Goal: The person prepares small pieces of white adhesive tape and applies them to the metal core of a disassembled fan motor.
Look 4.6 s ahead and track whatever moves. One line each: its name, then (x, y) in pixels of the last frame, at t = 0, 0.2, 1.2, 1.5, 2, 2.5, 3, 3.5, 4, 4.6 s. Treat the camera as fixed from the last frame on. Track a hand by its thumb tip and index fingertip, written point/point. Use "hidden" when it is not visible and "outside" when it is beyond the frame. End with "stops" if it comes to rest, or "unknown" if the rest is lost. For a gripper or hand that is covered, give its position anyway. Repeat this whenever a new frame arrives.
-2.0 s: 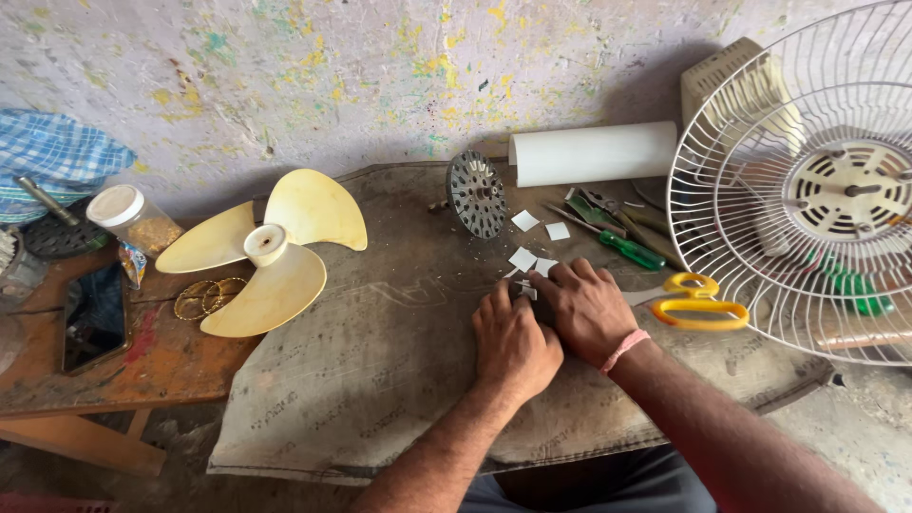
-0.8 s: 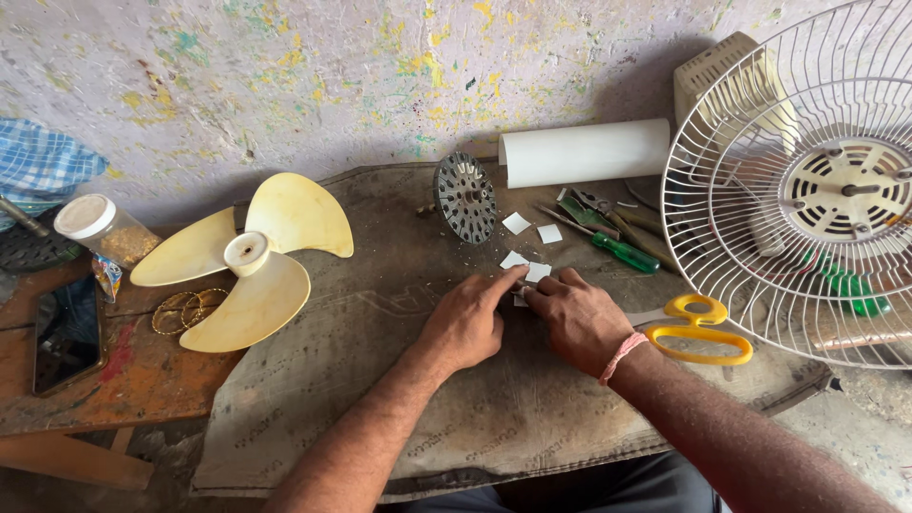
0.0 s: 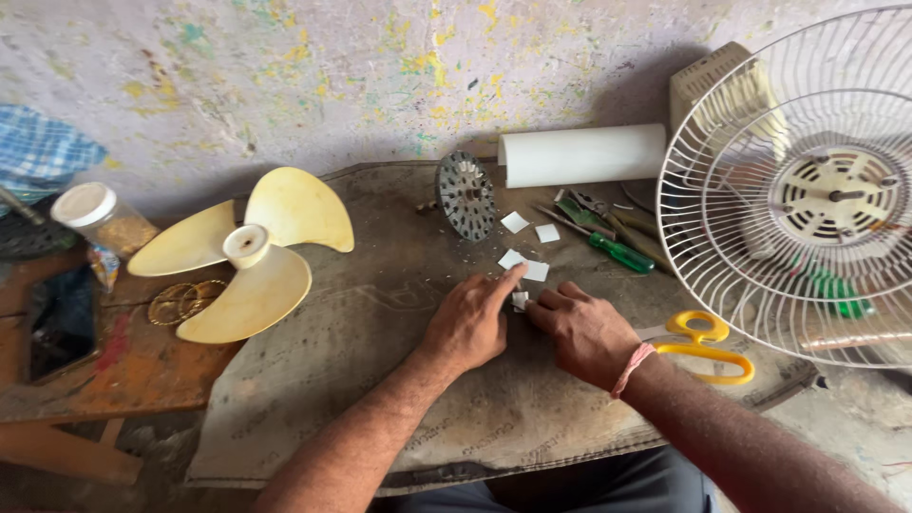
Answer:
yellow-handled scissors: (656, 338) (657, 334) (676, 289) (640, 267) (632, 271) stops
small white tape square: (520, 301) (520, 301) (520, 301) (518, 299) (504, 277) (510, 167) (515, 158) (517, 175) (520, 179) (524, 183)
left hand: (492, 310)/(519, 261) (489, 311)/(518, 272) (499, 302)/(507, 274) (515, 306)/(508, 284) (506, 279)/(495, 283) (505, 159)/(504, 137) (504, 161)/(506, 154) (505, 173)/(506, 171) (514, 181)/(514, 176) (515, 187)/(514, 186)
right hand: (562, 335)/(532, 308) (562, 335)/(538, 317) (595, 223)/(578, 202) (560, 226)/(542, 201) (540, 248)/(540, 257) (536, 151)/(530, 154) (522, 167)/(517, 157) (524, 179)/(526, 176) (529, 181)/(531, 178) (532, 185)/(539, 185)

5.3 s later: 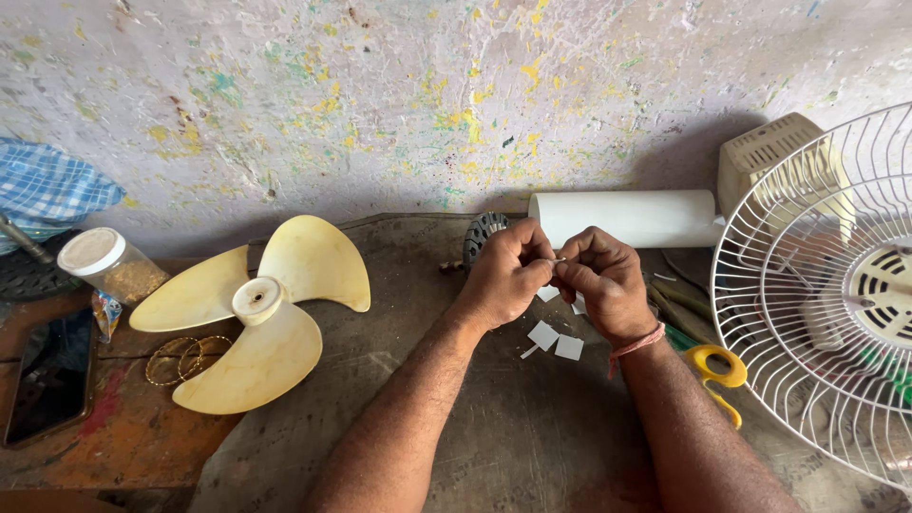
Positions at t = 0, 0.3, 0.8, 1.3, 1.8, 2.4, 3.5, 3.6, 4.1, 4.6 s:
slotted metal motor core with shaft: (484, 244) (484, 244) (484, 244) (484, 244) (484, 244) (514, 275) stops
small white tape square: (556, 261) (558, 267) (541, 260) (538, 262) (532, 259) (529, 263) hidden hidden hidden hidden
left hand: (549, 266)/(545, 264) (551, 272)/(545, 272) (533, 257)/(529, 256) (528, 261)/(527, 259) (461, 209)/(476, 199) (517, 237)/(532, 233) stops
right hand: (563, 266)/(568, 264) (565, 270)/(573, 271) (533, 275)/(540, 248) (534, 273)/(542, 259) (537, 272)/(542, 258) (536, 276)/(539, 262) (532, 273)/(535, 272) stops

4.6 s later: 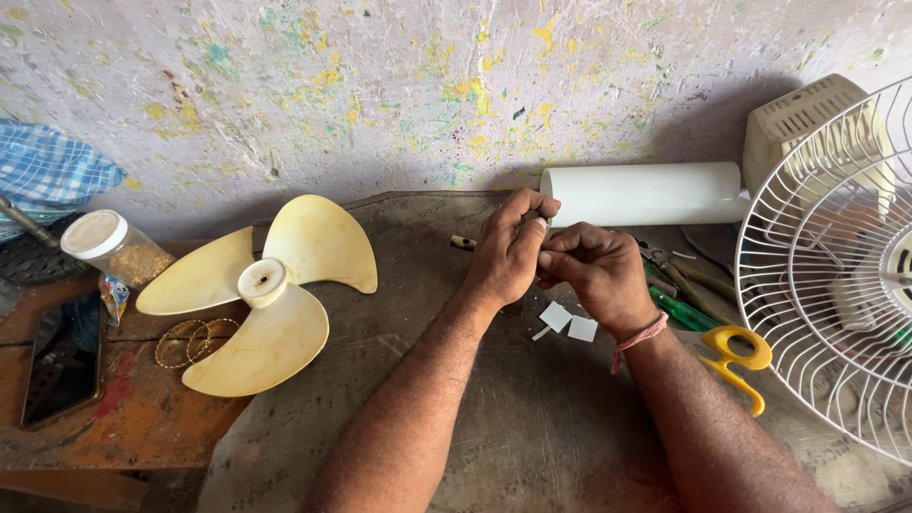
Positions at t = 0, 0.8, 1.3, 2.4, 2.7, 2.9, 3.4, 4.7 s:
left hand: (536, 222)/(549, 211) (531, 217)/(545, 211) (531, 216)/(545, 210) (535, 219)/(548, 213) (530, 214)/(545, 210) (527, 217)/(545, 211) (525, 217)/(544, 209) (536, 222)/(519, 205)
right hand: (544, 256)/(545, 256) (545, 263)/(545, 255) (540, 264)/(540, 254) (546, 261)/(544, 257) (543, 263)/(549, 254) (547, 261)/(551, 255) (543, 257)/(545, 252) (526, 274)/(540, 213)

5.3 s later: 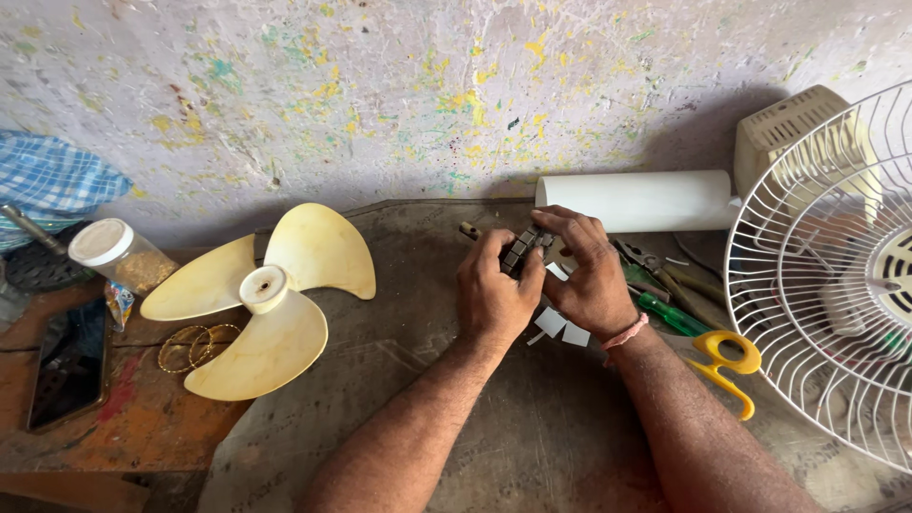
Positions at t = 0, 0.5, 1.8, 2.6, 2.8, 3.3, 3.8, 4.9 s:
slotted metal motor core with shaft: (523, 256) (525, 256) (522, 258) (522, 258) (525, 268) (534, 271) (519, 252) (542, 262)
left hand: (538, 250)/(514, 238) (536, 254)/(519, 245) (524, 255)/(510, 245) (523, 257)/(507, 249) (506, 235)/(508, 242) (487, 234)/(489, 248) (496, 227)/(491, 242) (498, 234)/(497, 236)
right hand: (532, 270)/(534, 215) (533, 268)/(533, 216) (524, 269)/(529, 215) (532, 281)/(526, 221) (560, 272)/(541, 217) (564, 259)/(548, 222) (570, 242)/(559, 236) (568, 235)/(562, 217)

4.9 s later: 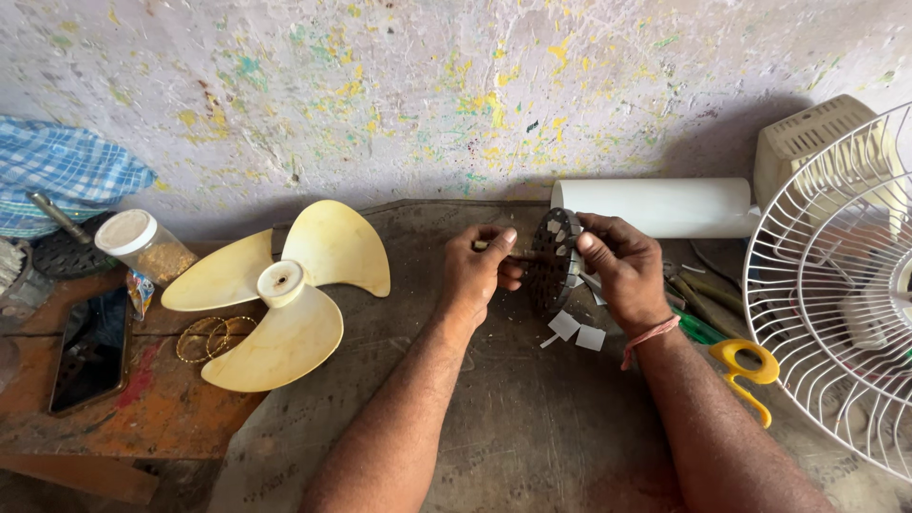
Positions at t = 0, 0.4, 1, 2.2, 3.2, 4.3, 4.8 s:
slotted metal motor core with shaft: (551, 264) (551, 263) (551, 247) (538, 245) (512, 242) (500, 268) (500, 268)
small white tape square: (573, 279) (573, 279) (573, 279) (573, 279) (562, 280) (559, 274) (562, 360)
left hand: (509, 234)/(507, 237) (530, 240)/(520, 225) (553, 263)/(538, 239) (534, 254)/(531, 242) (485, 228)/(484, 227) (467, 219)/(454, 208) (562, 364)/(556, 351)
right hand: (578, 237)/(573, 219) (568, 243)/(558, 214) (561, 253)/(570, 220) (558, 270)/(548, 251) (562, 270)/(571, 258) (574, 266)/(571, 255) (578, 368)/(574, 359)

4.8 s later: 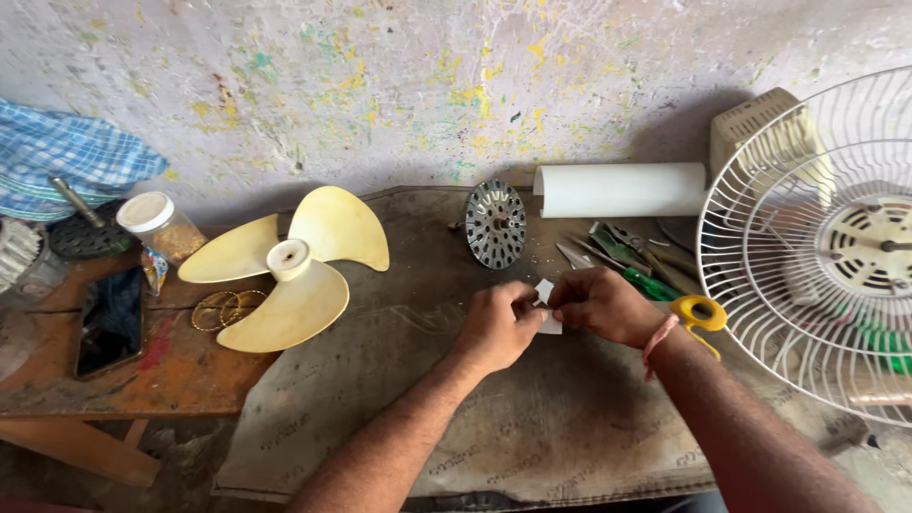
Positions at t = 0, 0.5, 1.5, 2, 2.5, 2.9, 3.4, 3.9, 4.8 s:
yellow-handled scissors: (660, 312) (660, 312) (660, 312) (660, 312) (660, 312) (660, 304) (651, 337) (675, 357) (665, 353)
small white tape square: (542, 301) (548, 329) stops
left hand: (542, 309)/(536, 299) (538, 321)/(533, 315) (533, 328)/(533, 316) (528, 331)/(533, 326) (525, 332)/(529, 333) (531, 339)/(532, 330) (555, 334)/(532, 325) (542, 321)/(528, 318) (554, 358)/(540, 347)
right hand: (556, 316)/(552, 310) (553, 326)/(540, 310) (555, 329)/(546, 318) (556, 331)/(551, 325) (585, 341)/(554, 324) (588, 287)/(590, 267) (600, 291)/(585, 281) (583, 327)/(586, 318) (564, 331)/(583, 324)

